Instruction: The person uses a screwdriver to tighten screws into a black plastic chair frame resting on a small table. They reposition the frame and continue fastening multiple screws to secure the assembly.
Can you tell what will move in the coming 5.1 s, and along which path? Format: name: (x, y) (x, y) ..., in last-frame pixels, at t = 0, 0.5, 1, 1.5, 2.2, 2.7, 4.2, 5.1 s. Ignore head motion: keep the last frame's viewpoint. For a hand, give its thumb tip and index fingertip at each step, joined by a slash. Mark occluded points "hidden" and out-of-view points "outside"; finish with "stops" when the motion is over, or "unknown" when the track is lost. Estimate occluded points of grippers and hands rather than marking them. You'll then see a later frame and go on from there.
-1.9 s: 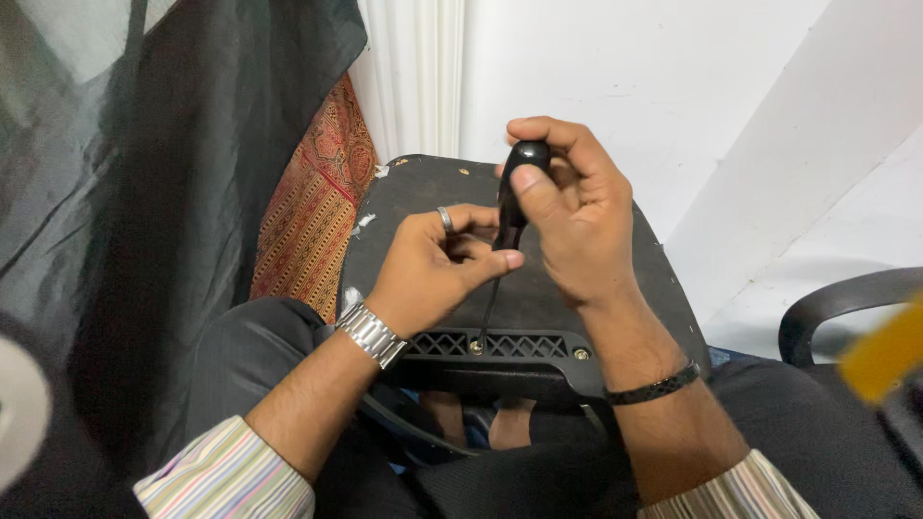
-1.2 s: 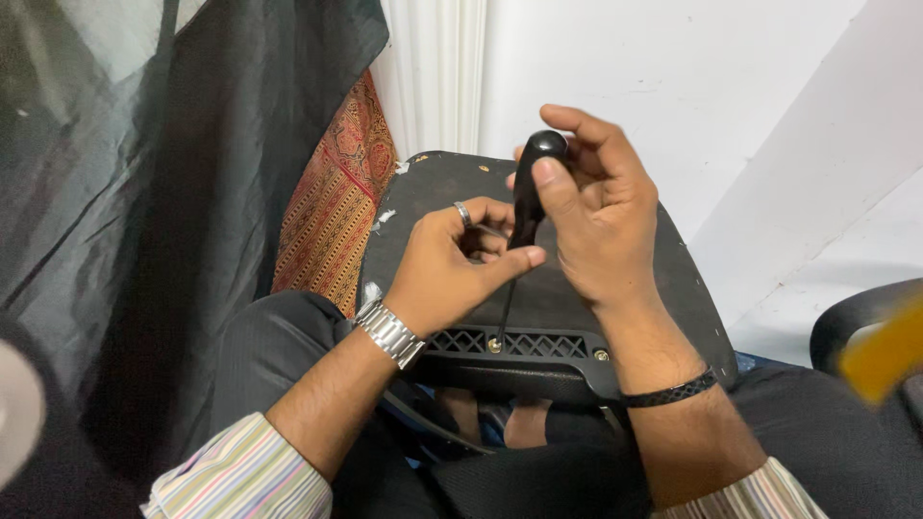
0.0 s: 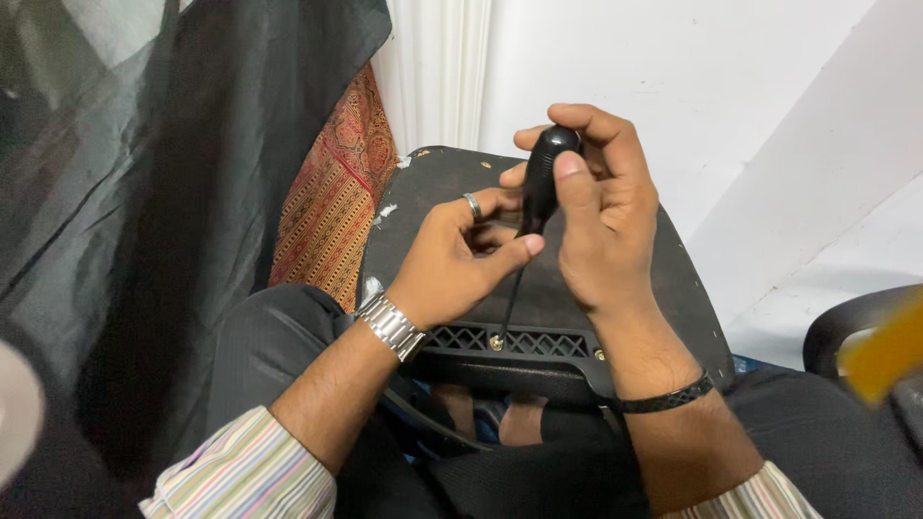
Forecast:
black-handled screwdriver: (529, 231) (538, 232) (452, 205) (426, 282) (416, 285) (417, 288) (421, 295) (421, 299)
left hand: (540, 245)/(542, 208) (553, 256)/(545, 223) (462, 198)/(463, 192) (425, 259)/(433, 263) (412, 261)/(420, 261) (414, 265)/(422, 265) (421, 271)/(430, 269) (423, 275)/(429, 274)
right hand: (568, 166)/(562, 132) (578, 151)/(593, 99) (518, 282)/(512, 276) (491, 340)/(477, 333) (491, 343)/(486, 338) (483, 348)/(479, 340) (495, 353)/(492, 339) (510, 348)/(487, 345)

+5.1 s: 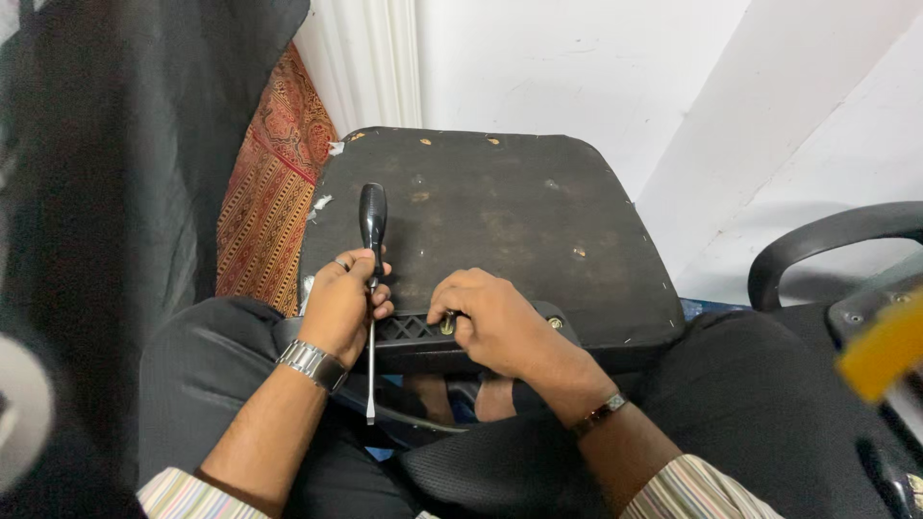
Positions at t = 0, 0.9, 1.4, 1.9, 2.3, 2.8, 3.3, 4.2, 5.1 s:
black-handled screwdriver: (372, 283) (597, 267) (860, 389) (850, 445) (852, 393) (662, 268) (597, 208) (589, 216) (590, 218)
small metal screw: (448, 319) (656, 252) (914, 389) outside hidden hidden hidden hidden hidden
left hand: (370, 258)/(376, 256) (596, 235)/(614, 245) (881, 364)/(884, 379) (871, 424)/(866, 434) (860, 358)/(880, 374) (673, 264)/(684, 256) (560, 287)/(575, 284) (562, 292)/(572, 288) (565, 303)/(569, 298)
right hand: (464, 321)/(440, 321) (651, 265)/(656, 258) (912, 404)/(915, 405) outside outside (706, 210)/(752, 161) (607, 144)/(666, 69) (607, 120)/(626, 91) (652, 88)/(632, 114)

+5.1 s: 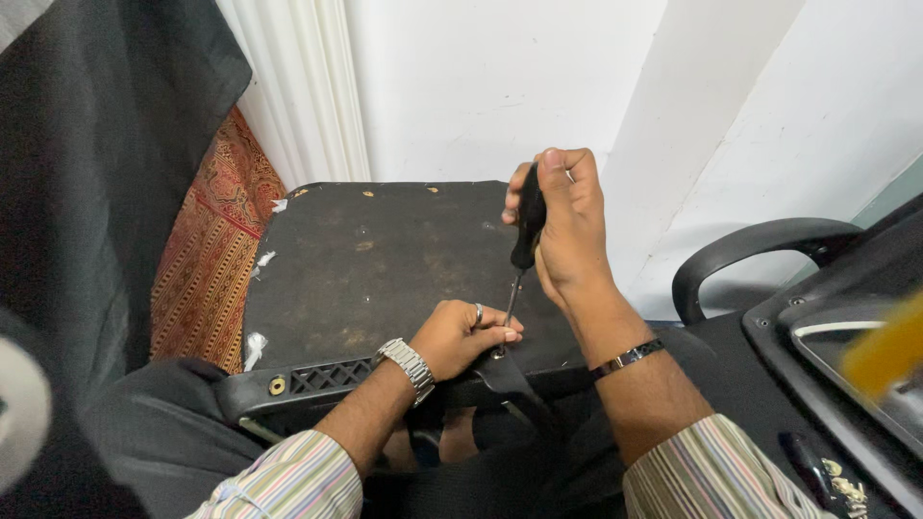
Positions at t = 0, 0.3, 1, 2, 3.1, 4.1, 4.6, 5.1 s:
left hand: (512, 335)/(516, 331) (511, 338)/(515, 332) (511, 338)/(517, 330) (531, 261)/(534, 244) (532, 262)/(527, 242) (534, 272)/(531, 237) (537, 267)/(527, 246) (537, 267)/(535, 240)
right hand: (553, 146)/(542, 166) (568, 153)/(532, 175) (558, 155)/(535, 165) (536, 158)/(513, 165) (538, 184)/(534, 161) stops

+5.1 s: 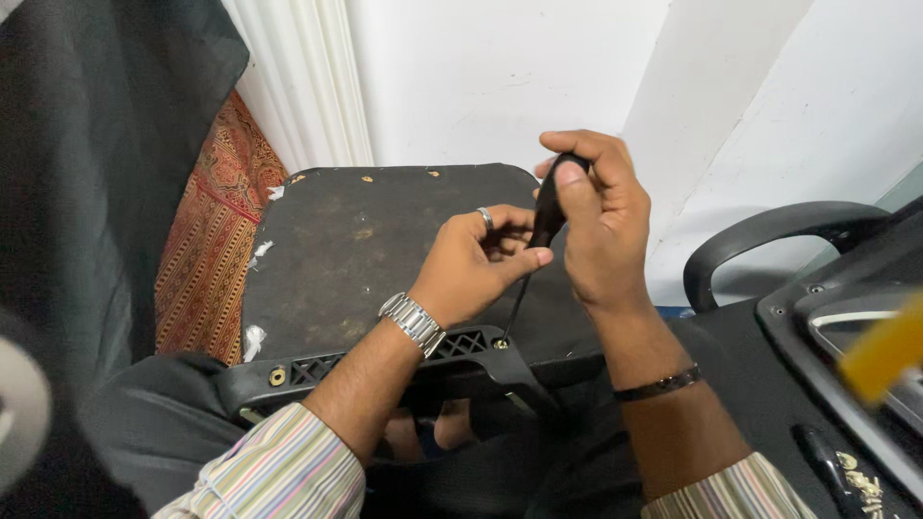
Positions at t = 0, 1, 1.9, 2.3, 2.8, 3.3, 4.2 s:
left hand: (549, 257)/(547, 229) (551, 261)/(536, 239) (556, 244)/(553, 224) (549, 241)/(547, 213) (550, 254)/(526, 227) (552, 243)/(534, 216) (554, 261)/(529, 239)
right hand: (558, 167)/(548, 141) (567, 165)/(564, 133) (566, 176)/(549, 143) (555, 166)/(545, 135) (551, 176)/(549, 147) (558, 178)/(544, 149) (562, 178)/(577, 142)

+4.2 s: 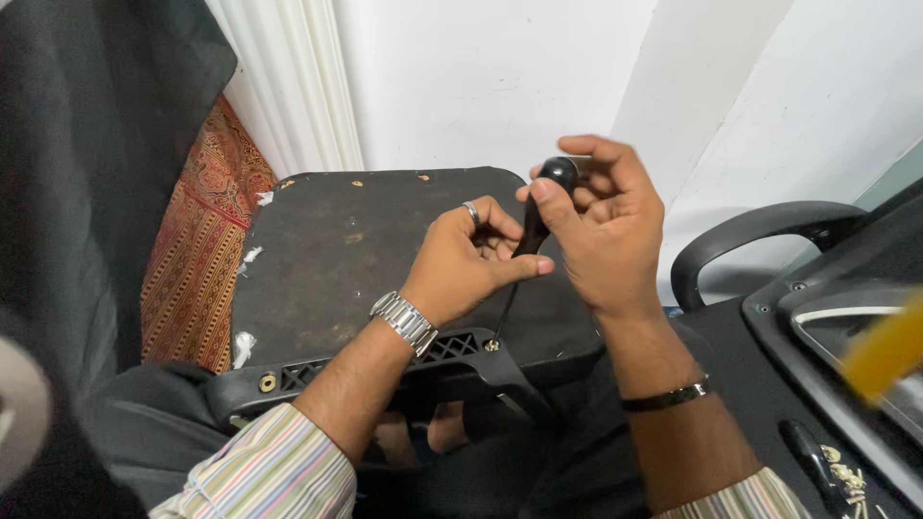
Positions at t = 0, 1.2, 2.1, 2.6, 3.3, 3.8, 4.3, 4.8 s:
black-handled screwdriver: (528, 248) (410, 222) (384, 313) (490, 268) (529, 241) (522, 244) stops
left hand: (542, 264)/(517, 243) (430, 219)/(424, 215) (411, 315)/(398, 304) (486, 281)/(498, 269) (502, 309)/(514, 304) stops
right hand: (548, 183)/(562, 147) (507, 288)/(518, 287) (492, 342)/(486, 338) (501, 249)/(506, 224) (512, 186)/(565, 118) (507, 190)/(545, 116) (513, 178)/(542, 123) (541, 171)/(556, 120)

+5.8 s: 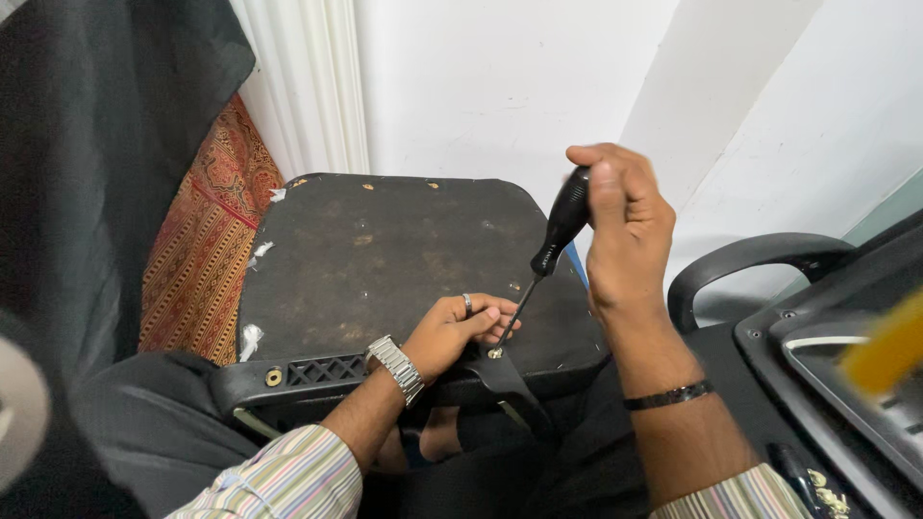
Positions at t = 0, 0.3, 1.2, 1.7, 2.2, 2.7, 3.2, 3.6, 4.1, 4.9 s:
black-handled screwdriver: (544, 262) (542, 261) (540, 259) (538, 261) (492, 218) (462, 227) (439, 231) (440, 234) (455, 231) (721, 329)
small metal screw: (495, 352) (496, 353) (494, 353) (495, 354) (502, 349) hidden hidden hidden (541, 325) (815, 483)
left hand: (495, 309)/(515, 310) (494, 310)/(515, 311) (494, 311)/(514, 313) (511, 332)/(517, 323) (473, 291)/(484, 286) (465, 287)/(471, 284) (455, 286)/(464, 286) (455, 286)/(464, 285) (466, 289)/(475, 289) (712, 398)/(712, 410)
right hand: (586, 174)/(575, 155) (588, 173)/(573, 151) (589, 183)/(575, 153) (586, 190)/(577, 150) (487, 351)/(505, 348) (488, 353)/(504, 348) (488, 350)/(487, 343) (496, 351)/(489, 344) (546, 328)/(541, 315) (837, 509)/(842, 498)

